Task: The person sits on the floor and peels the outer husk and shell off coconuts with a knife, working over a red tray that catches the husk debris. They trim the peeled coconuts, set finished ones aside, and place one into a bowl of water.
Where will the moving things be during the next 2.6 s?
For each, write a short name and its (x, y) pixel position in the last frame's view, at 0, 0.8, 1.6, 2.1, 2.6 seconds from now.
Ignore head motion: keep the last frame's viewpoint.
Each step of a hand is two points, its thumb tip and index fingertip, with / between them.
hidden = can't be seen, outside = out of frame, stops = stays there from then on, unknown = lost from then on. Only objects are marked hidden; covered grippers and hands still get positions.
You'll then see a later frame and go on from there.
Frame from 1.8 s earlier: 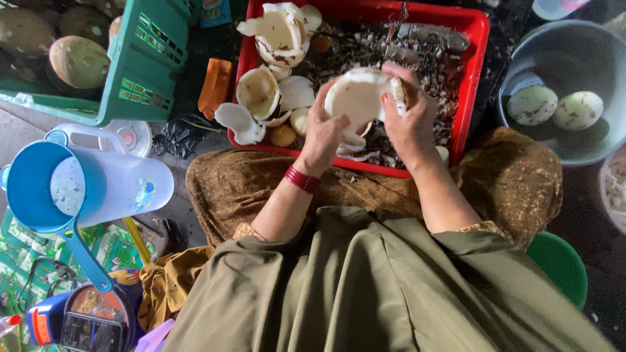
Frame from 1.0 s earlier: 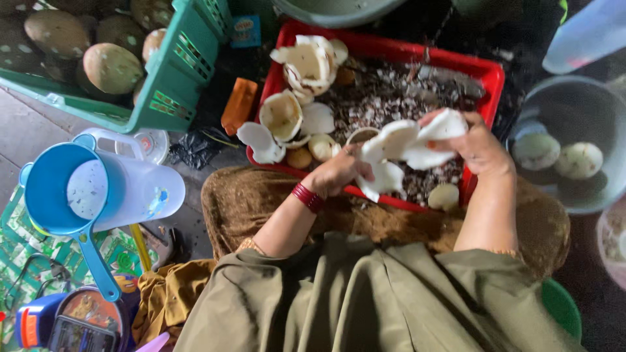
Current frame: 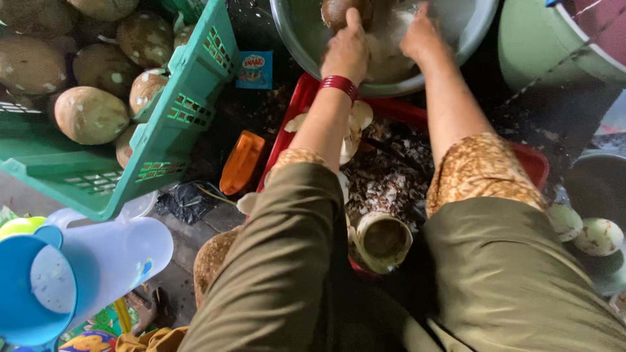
white coconut flesh pieces: (399, 27) (433, 22) (579, 198) (592, 200) (572, 187)
curved strip of coconut flesh: (354, 246) (354, 246) (354, 246) (354, 246) (362, 226)
left hand: (355, 37)/(352, 10) (343, 36)/(333, 22) (400, 151)/(406, 128) (338, 150)/(338, 142) (355, 193)/(331, 154)
right hand: (405, 35)/outside outside (573, 205)/(559, 182) (601, 205)/(590, 184) (584, 186)/(580, 171)

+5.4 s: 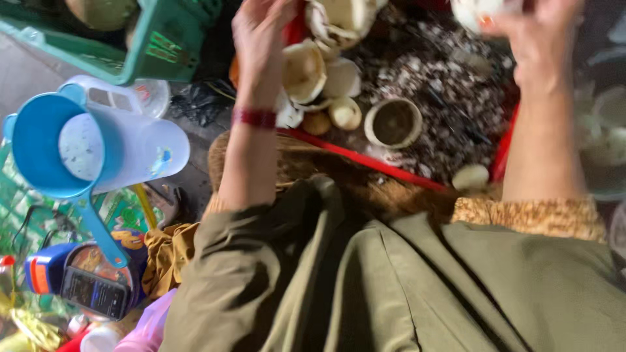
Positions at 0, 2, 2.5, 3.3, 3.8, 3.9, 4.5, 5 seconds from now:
white coconut flesh pieces: (484, 12) hidden outside stops
brown whole coconut: hidden outside outside outside outside outside outside (403, 83)
dark peeling knife: (460, 115) (460, 115) (460, 115) (460, 115) (460, 115) (460, 115) (463, 103) (474, 52)
left hand: outside (355, 70)/(348, 45) (357, 63)/(350, 39) outside unknown
right hand: (499, 38)/(511, 15) outside outside outside outside (515, 35)/(519, 20) (455, 119)/(454, 91) (440, 61)/(436, 46)

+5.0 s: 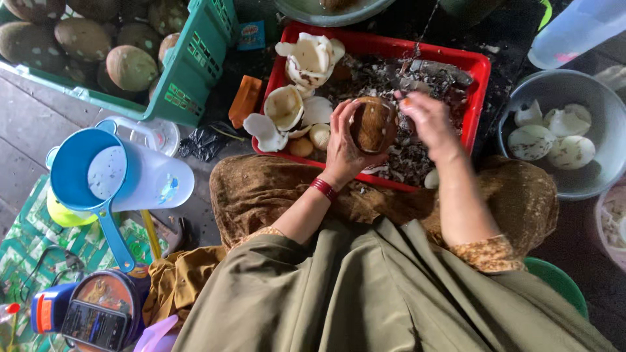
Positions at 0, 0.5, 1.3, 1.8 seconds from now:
brown whole coconut: (373, 124) (370, 134) (374, 140) (373, 142)
dark peeling knife: (404, 86) (386, 88) (391, 98) (399, 96)
left hand: (386, 155)/(354, 102) (385, 165)/(355, 106) (388, 167)/(362, 114) (383, 172)/(366, 116)
right hand: (403, 108)/(399, 99) (390, 110)/(383, 103) (386, 124)/(377, 123) (391, 120)/(382, 116)

